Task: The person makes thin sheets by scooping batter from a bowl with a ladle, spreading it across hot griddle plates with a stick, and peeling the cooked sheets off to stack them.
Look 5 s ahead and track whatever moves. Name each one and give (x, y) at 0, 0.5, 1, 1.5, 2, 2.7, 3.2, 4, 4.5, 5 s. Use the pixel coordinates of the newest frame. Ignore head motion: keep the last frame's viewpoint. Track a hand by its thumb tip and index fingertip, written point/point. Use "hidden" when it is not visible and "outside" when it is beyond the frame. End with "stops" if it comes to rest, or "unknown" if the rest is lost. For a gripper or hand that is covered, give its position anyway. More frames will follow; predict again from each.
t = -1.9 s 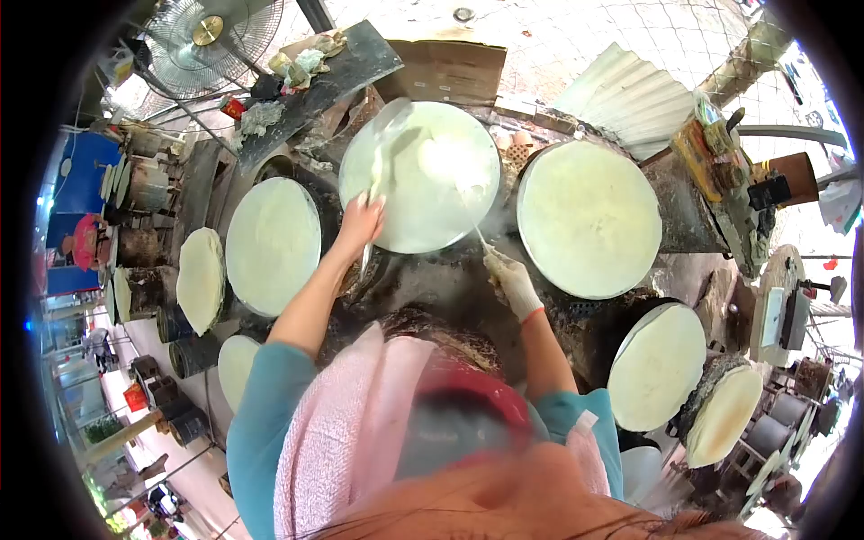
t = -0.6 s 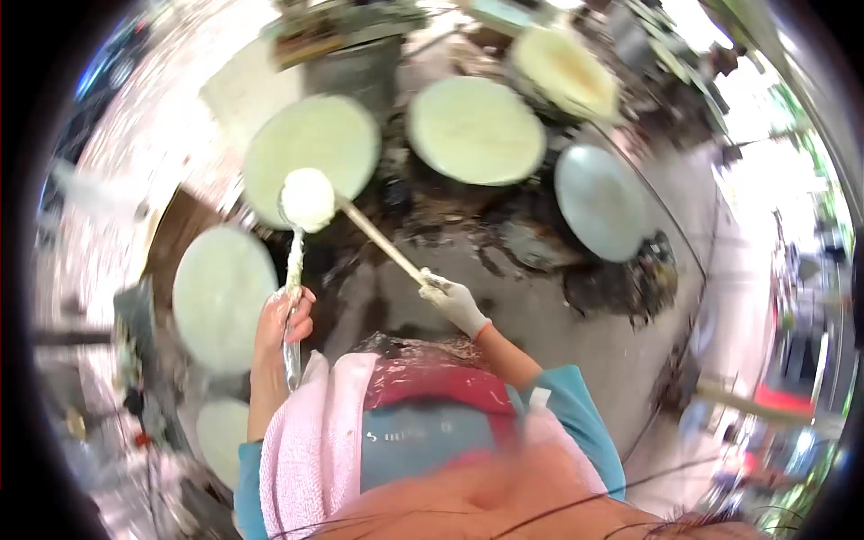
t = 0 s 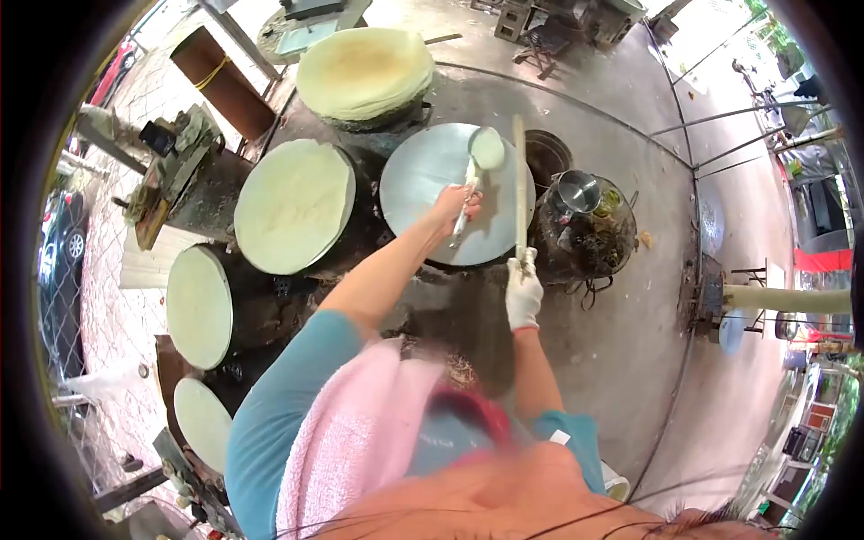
metal ladle: (473, 173) (391, 135) (343, 190) (350, 228) (361, 241) (359, 237) (392, 244) (308, 297) (330, 318) (379, 316)
flat wooden spreading stick: (520, 192) (484, 172) (512, 172) (476, 165) (458, 172) (453, 186) (461, 200) (427, 217) (465, 214) (504, 196)
left hand: (473, 185)/(475, 197) (402, 172)/(397, 171) (355, 218)/(353, 225) (370, 251)/(370, 260) (385, 261)/(386, 270) (380, 258)/(377, 268) (392, 277)/(384, 278) (326, 331)/(326, 337) (351, 345)/(350, 353) (402, 342)/(403, 352)
right hand: (514, 265)/(530, 252) (488, 229)/(490, 225) (518, 224)/(519, 218) (513, 211)/(506, 208) (518, 201)/(512, 199) (520, 195)/(512, 194) (524, 209)/(516, 207) (427, 263)/(428, 269) (481, 268)/(488, 273) (527, 250)/(528, 258)

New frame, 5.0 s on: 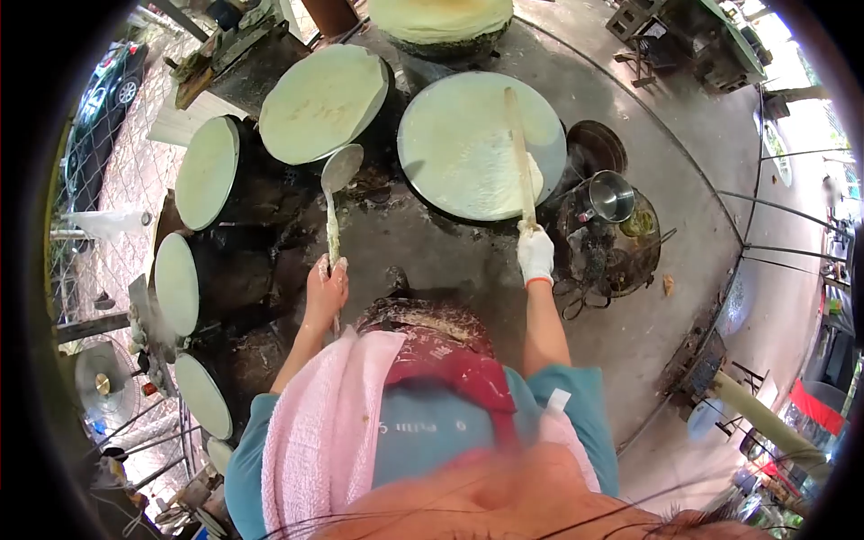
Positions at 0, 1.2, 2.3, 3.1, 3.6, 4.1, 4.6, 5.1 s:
metal ladle: (332, 227) (352, 230) (474, 171) (226, 196) (175, 216) (177, 214) (196, 248) (232, 398)
flat wooden spreading stick: (521, 162) (558, 161) hidden (385, 120) (319, 12) hidden (331, 27) (298, 236)
thin round pale sheet: (321, 104) (321, 104) (321, 104) (321, 104) (302, 99) outside outside outside
left hand: (344, 261)/(340, 269) (366, 265)/(362, 274) (485, 180)/(485, 184) (226, 210)/(235, 213) (175, 227)/(180, 227) (178, 227)/(184, 223) (196, 265)/(203, 256) (244, 406)/(247, 402)
right hand: (521, 226)/(521, 235) (547, 221)/(554, 207) (492, 248)/(487, 247) (399, 185)/(405, 177) (322, 72)/(330, 61) outside (385, 14)/(379, 7) (324, 66)/(324, 53)

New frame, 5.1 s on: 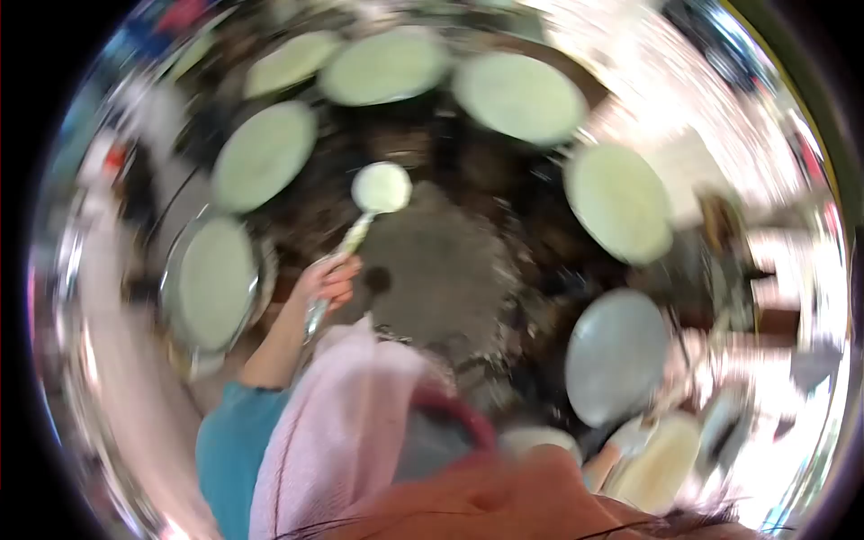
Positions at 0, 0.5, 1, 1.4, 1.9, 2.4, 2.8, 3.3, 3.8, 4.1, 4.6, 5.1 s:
metal ladle: (355, 235) (208, 277) (229, 281) (221, 321) (124, 311) (178, 219) (478, 318) (634, 393) (692, 301) (671, 285) (650, 274) (637, 274)
flat wooden spreading stick: (506, 335) (305, 246) (275, 267) (265, 333) (241, 231) (393, 270) (526, 423) (610, 420) (625, 405) (639, 374) (622, 419) (642, 374)
left hand: (341, 254)/(346, 267) (210, 294)/(210, 299) (230, 294)/(234, 304) (222, 321)/(228, 324) (128, 321)/(134, 320) (178, 236)/(185, 251) (461, 310)/(450, 329) (626, 396)/(616, 396) (667, 312)/(667, 307) (653, 285)/(646, 282) (632, 277)/(624, 275) (610, 283)/(609, 280)
right hand: (639, 410)/(651, 409) (335, 303)/(344, 286) (297, 312)/(307, 296) (295, 371)/(300, 363) (278, 339)/(280, 319) (372, 346)/(386, 335) (461, 442)/(475, 443) (565, 427)/(568, 433) (592, 397)/(589, 398) (601, 390)/(602, 387) (600, 421)/(599, 419) (609, 408)/(606, 403)

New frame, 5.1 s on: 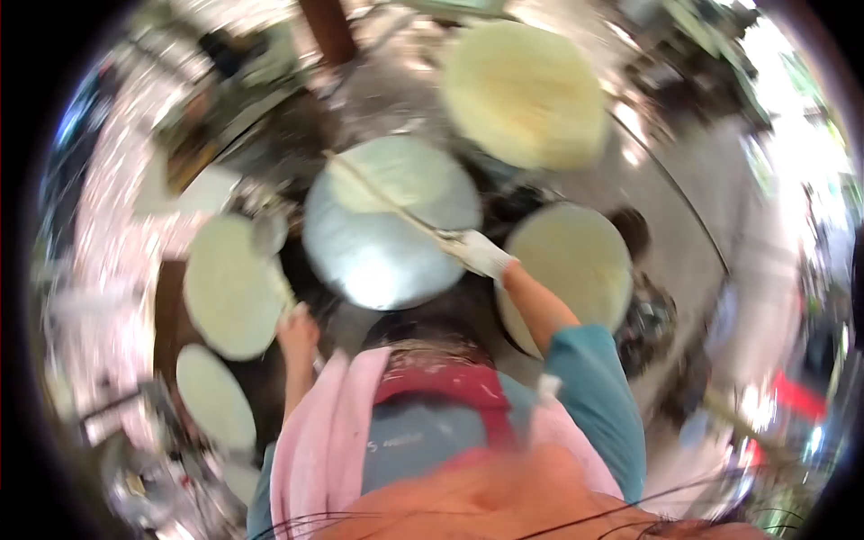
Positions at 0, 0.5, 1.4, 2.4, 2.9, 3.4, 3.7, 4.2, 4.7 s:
metal ladle: (282, 281) (283, 313) (297, 270) (246, 345) (280, 371) (313, 377) (315, 368) (327, 354) (397, 202)
flat wooden spreading stick: (391, 205) (377, 229) (404, 203) (363, 265) (409, 250) (436, 242) (433, 211) (475, 242) (460, 266)
left hand: (308, 311)/(306, 316) (302, 325)/(303, 335) (308, 301)/(299, 307) (261, 370)/(263, 372) (301, 390)/(300, 397) (334, 395)/(334, 403) (336, 390)/(338, 397) (347, 376)/(349, 385) (397, 216)/(394, 228)
right hand: (447, 247)/(445, 239) (452, 250)/(445, 240) (467, 222)/(459, 212) (368, 317)/(375, 317) (428, 311)/(437, 314) (464, 297)/(470, 289) (468, 266)/(474, 243) (470, 307)/(472, 292) (484, 324)/(480, 319)

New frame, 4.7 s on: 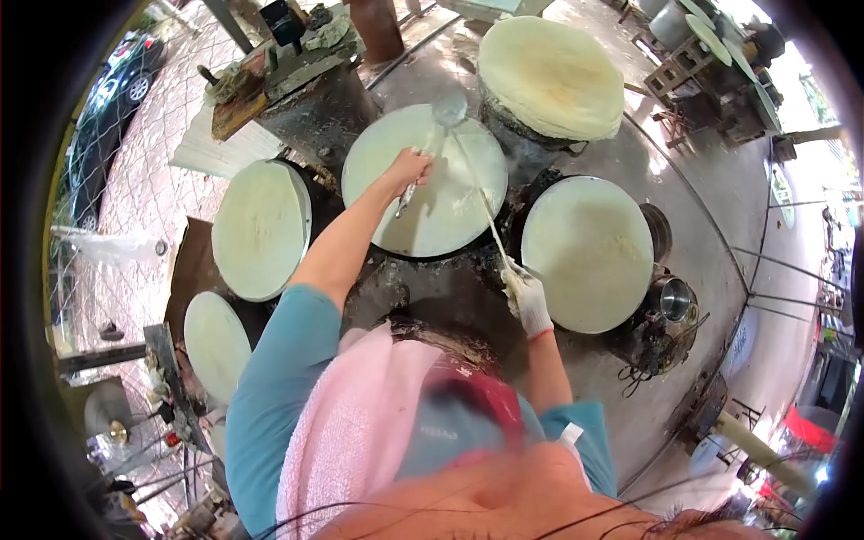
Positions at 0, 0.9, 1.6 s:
metal ladle: (432, 143) (348, 194) (173, 307)
flat wooden spreading stick: (486, 209) (460, 235) (312, 206)
left hand: (431, 157)/(427, 167) (340, 217)/(350, 221) (174, 313)/(183, 315)
right hand: (506, 269)/(503, 266) (479, 261)/(475, 255) (331, 259)/(339, 243)

